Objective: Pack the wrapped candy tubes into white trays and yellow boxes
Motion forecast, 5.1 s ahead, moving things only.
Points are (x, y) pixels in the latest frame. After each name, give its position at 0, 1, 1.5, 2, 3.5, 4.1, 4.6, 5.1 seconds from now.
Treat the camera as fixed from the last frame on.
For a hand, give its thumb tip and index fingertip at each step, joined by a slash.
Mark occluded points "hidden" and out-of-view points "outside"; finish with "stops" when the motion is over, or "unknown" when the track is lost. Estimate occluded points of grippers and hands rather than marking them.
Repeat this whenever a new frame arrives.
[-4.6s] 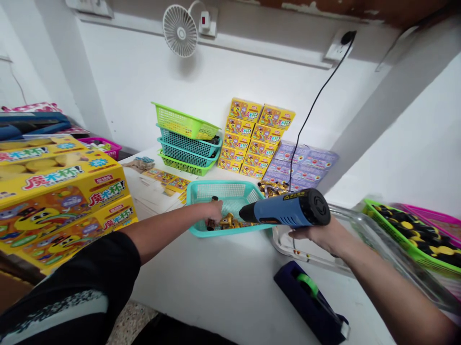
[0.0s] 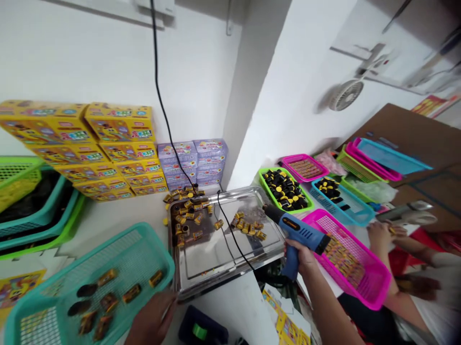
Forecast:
blue and black heat gun: (297, 233) (289, 251) (274, 233) (262, 219) stops
bunch of yellow wrapped candy tubes: (248, 226) (242, 216) (216, 242) (201, 249) (202, 273) (202, 273) (202, 273) (203, 266)
handful of yellow wrapped candy tubes: (189, 220) (189, 220) (189, 220) (189, 220) (201, 241) (194, 241) (128, 286) (123, 288)
left hand: (182, 290)/(185, 288) (257, 229)/(256, 220) (223, 240)/(223, 230) (194, 233)/(194, 225) (198, 229)/(192, 232) (190, 229)/(190, 230) (122, 274)/(122, 269) (204, 270)/(187, 261)
right hand: (285, 241)/(286, 243) (282, 252)/(284, 250) unknown

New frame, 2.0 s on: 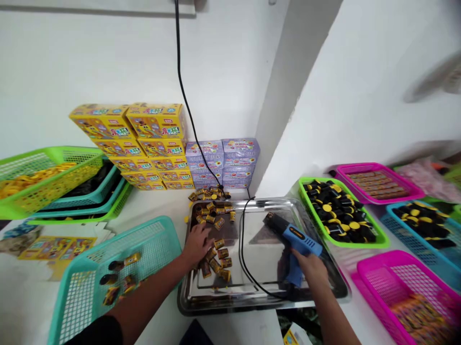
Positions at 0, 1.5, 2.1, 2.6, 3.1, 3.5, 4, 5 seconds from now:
bunch of yellow wrapped candy tubes: (215, 259) (214, 285) (214, 285) (214, 285) (215, 278) (209, 261) (147, 267) (141, 258)
handful of yellow wrapped candy tubes: (209, 218) (217, 249) (209, 248) (142, 275) (138, 275) (138, 275) hidden hidden
left hand: (211, 239)/(212, 229) (215, 234)/(210, 236) (207, 233)/(207, 235) (138, 263)/(140, 257) (214, 285)/(200, 267) (210, 261)/(207, 258) (145, 262)/(144, 254) (190, 240)/(191, 243)
right hand: (294, 247)/(305, 253) (224, 237)/(226, 239) (209, 237)/(209, 240) (193, 256)/(192, 252) (223, 265)/(229, 263) (212, 254)/(214, 256) (157, 254)/(157, 245) (190, 241)/(195, 234)

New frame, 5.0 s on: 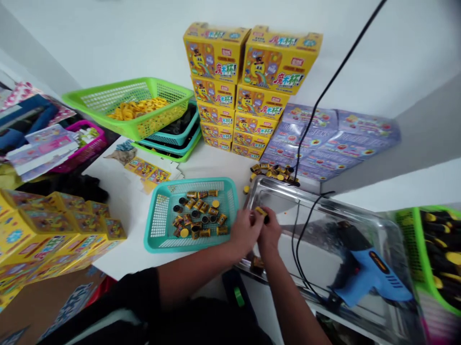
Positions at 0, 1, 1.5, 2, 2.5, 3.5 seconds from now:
small pile of yellow wrapped candy tubes: (274, 172) (267, 173) (261, 172) (247, 175) (216, 186) (196, 220)
right hand: (255, 214)/(257, 208) (288, 166)/(296, 172) (272, 168)/(281, 171) (247, 166)/(251, 170) (215, 174)/(219, 167) (267, 269)/(259, 261)

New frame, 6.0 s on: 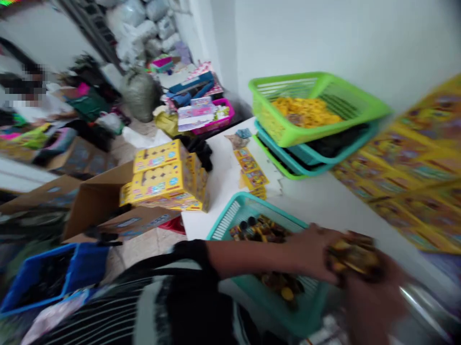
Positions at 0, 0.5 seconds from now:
left hand: (348, 287)/(358, 238) (257, 244)/(256, 233)
right hand: (332, 253)/(346, 234) (375, 276)/(375, 266)

